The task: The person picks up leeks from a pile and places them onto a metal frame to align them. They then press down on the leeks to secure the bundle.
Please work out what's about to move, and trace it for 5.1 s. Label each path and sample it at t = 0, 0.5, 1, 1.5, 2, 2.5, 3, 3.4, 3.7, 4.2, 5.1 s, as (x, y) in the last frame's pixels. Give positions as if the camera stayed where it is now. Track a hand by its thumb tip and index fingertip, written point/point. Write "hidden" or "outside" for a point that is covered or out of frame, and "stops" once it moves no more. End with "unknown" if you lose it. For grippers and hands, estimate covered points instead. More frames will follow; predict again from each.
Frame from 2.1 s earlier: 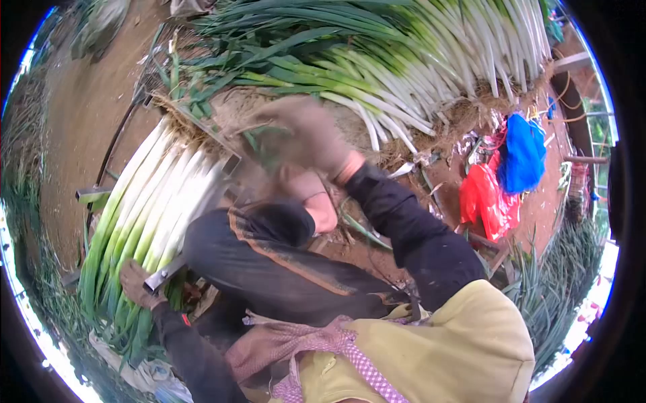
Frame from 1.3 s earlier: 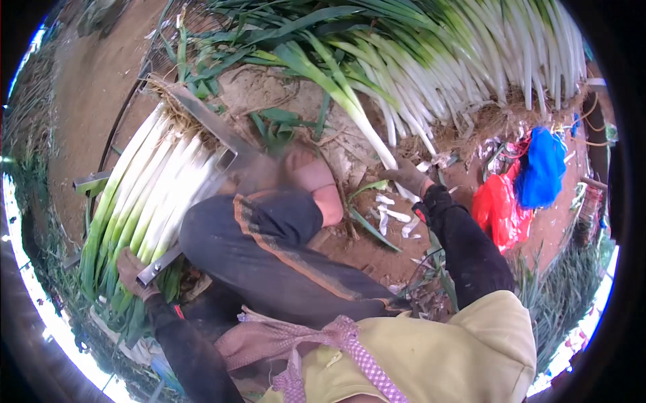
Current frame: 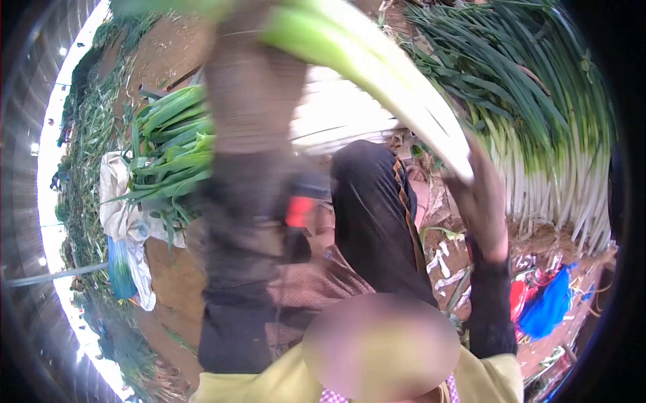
pair of leeks: (333, 42) (273, 101) (301, 107) (282, 85) (273, 99) (257, 104) (285, 119) (285, 119) hidden hidden hidden
small bunch of leeks: hidden hidden hidden hidden hidden hidden hidden hidden hidden (523, 160) (551, 173)
left hand: (218, 7)/outside (242, 105)/(231, 89) (266, 120)/(257, 108) (244, 94)/(235, 83) (262, 113)/(259, 101) (227, 114)/(227, 101) (248, 122)/(232, 111) (253, 122)/(232, 110) (237, 126)/(224, 114) (227, 126)/(216, 113) (220, 129)/(210, 114)
right hand: (453, 174)/(462, 127) (347, 102)/(345, 75) (358, 104)/(364, 100) (344, 74)/(347, 58) (329, 84)/(329, 71) (330, 89)/(331, 82) (348, 93)/(351, 89) (353, 96)/(354, 92) (359, 97)/(356, 87) (511, 180)/(524, 176) (548, 189)/(552, 189)

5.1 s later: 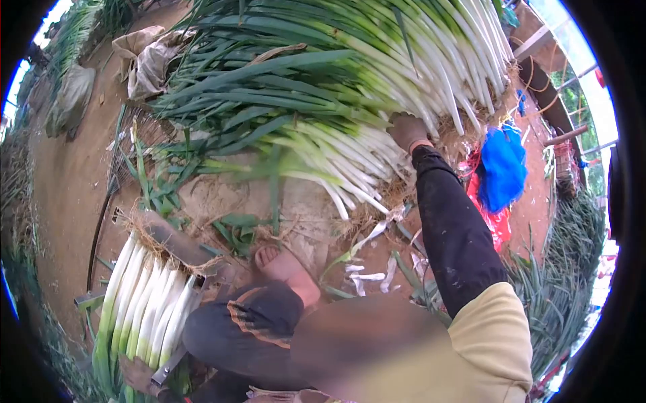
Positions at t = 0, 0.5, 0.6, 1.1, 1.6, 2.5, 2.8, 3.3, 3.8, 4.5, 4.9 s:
small bunch of leeks: (376, 109) (350, 117) (349, 118) (347, 123) (343, 127) (335, 257) (342, 281) (276, 219) (296, 235) (275, 233) (295, 240)
single thin leek: hidden hidden hidden hidden hidden hidden hidden hidden hidden (269, 241) (285, 234)
left hand: (133, 359)/(120, 355) (132, 360)/(119, 356) (132, 360)/(120, 356) (133, 362)/(120, 358) (133, 361)/(121, 357) (216, 323)/(217, 307) (317, 248)/(300, 235) (300, 228)/(297, 222) (323, 235)/(321, 233) (291, 236)/(304, 231) (297, 232)/(305, 227)
right hand: (386, 128)/(392, 120) (364, 136)/(361, 107) (365, 135)/(361, 105) (363, 142)/(364, 120) (356, 147)/(359, 124) (363, 293)/(349, 272) (381, 339)/(357, 311) (321, 298)/(306, 270) (356, 323)/(343, 294) (339, 322)/(333, 275) (371, 297)/(361, 289)

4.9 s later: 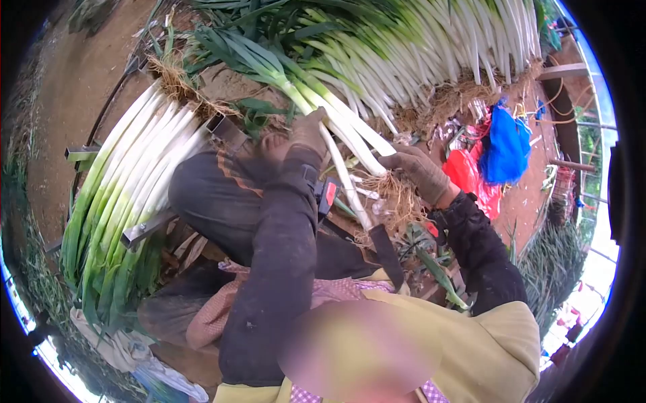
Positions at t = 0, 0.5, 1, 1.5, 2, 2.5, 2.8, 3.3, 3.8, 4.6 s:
small bunch of leeks: (321, 103) (321, 85) (333, 85) (309, 98) (327, 91) (314, 74) (192, 34) (107, 187) (114, 167) (119, 167)
single thin leek: (306, 109) (293, 102) (275, 118) (275, 118) (275, 118) (275, 118) (275, 118) (275, 118) hidden hidden
left hand: (319, 106)/(326, 109) (314, 104)/(313, 105) (337, 98)/(325, 92) (332, 104)/(321, 109) (330, 92)/(333, 93) (295, 90)/(312, 77) (42, 179)/(39, 143) (86, 232)/(92, 223) (87, 203)/(78, 196) (95, 206)/(85, 196)
right hand: (386, 160)/(374, 159) (375, 150)/(371, 139) (380, 190)/(374, 155) (378, 204)/(361, 184) (394, 266)/(390, 233) (393, 266)/(392, 224) (352, 198)/(337, 167) (154, 126)/(141, 122) (130, 130)/(116, 120) (116, 141)/(116, 127)

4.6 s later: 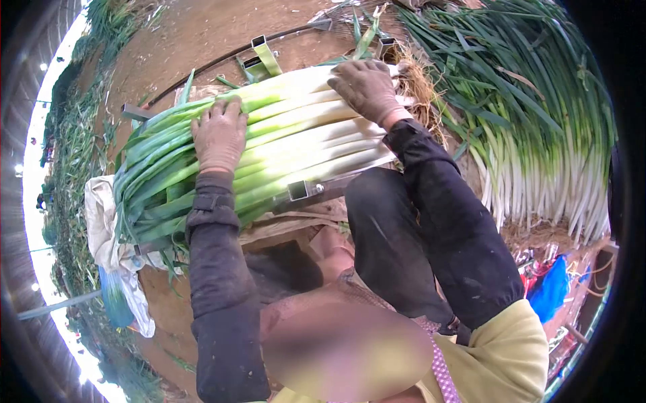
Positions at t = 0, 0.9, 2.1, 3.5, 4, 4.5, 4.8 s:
single thin leek: hidden hidden (443, 163) (284, 139) (293, 135) hidden hidden
left hand: (244, 118)/(235, 99) (267, 107)/(248, 83) (275, 104)/(260, 78) (254, 136)/(238, 114) (267, 122)/(252, 95) (258, 121)/(249, 95) (252, 122)/(244, 98)
right hand: (333, 83)/(336, 70) (349, 88)/(345, 82) (471, 209)/(461, 211) (400, 110)/(402, 99) (342, 103)/(350, 77) (495, 154)/(502, 140) (513, 185)/(525, 179)

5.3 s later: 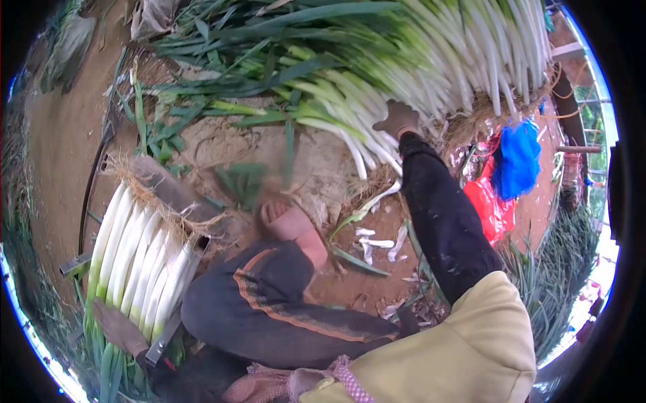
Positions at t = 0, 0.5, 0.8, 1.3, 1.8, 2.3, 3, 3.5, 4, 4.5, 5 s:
handful of leeks: hidden hidden outside outside outside (506, 3) (511, 43) (369, 219) (296, 194) (301, 210) (308, 202)
left hand: (110, 310)/(95, 301) (110, 308)/(94, 299) (112, 309)/(96, 301) (115, 315)/(102, 307) (112, 325)/(101, 320) (75, 325)/(63, 313) (445, 144)/(411, 131) (366, 201)/(382, 188) (320, 185)/(328, 170) (333, 190)/(333, 184) (319, 184)/(327, 173)
right hand: (374, 129)/(387, 105) (379, 133)/(391, 117) (469, 56)/(488, 37) (521, 39)/(544, 38) (517, 51)/(529, 43) (513, 54)/(526, 40) (495, 131)/(502, 88) (421, 296)/(433, 266) (367, 243)/(370, 216) (388, 277)/(386, 255) (387, 243)/(381, 219)

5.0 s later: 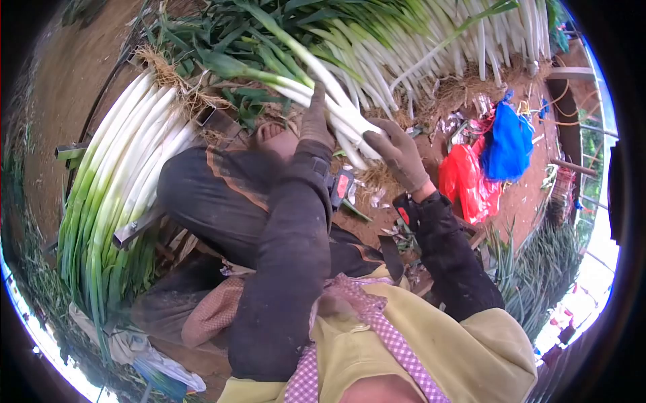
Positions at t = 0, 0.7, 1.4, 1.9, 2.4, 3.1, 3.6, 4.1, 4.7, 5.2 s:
handful of leeks: (308, 81) (295, 90) (301, 91) (311, 87) (314, 85) (334, 95) (328, 95) (318, 94) (343, 110) (28, 232)
single leek: hidden (276, 96) (277, 96) (250, 91) (274, 114) stops
left hand: (318, 82)/(326, 86) (324, 106)/(328, 107) (320, 112)/(322, 112) (319, 106)/(312, 102) (334, 92)/(338, 108) (352, 105)/(349, 104) (353, 112)/(350, 114) (347, 105)/(341, 119) (298, 73)/(327, 67) unknown
right hand: (371, 136)/(368, 122) (341, 156)/(351, 141) (350, 142)/(343, 142) (379, 114)/(384, 105) (385, 131)/(387, 119) (391, 164)/(386, 160) (395, 140)/(393, 133) (368, 178)/(381, 157) (423, 264)/(420, 238) (179, 127)/(158, 96)

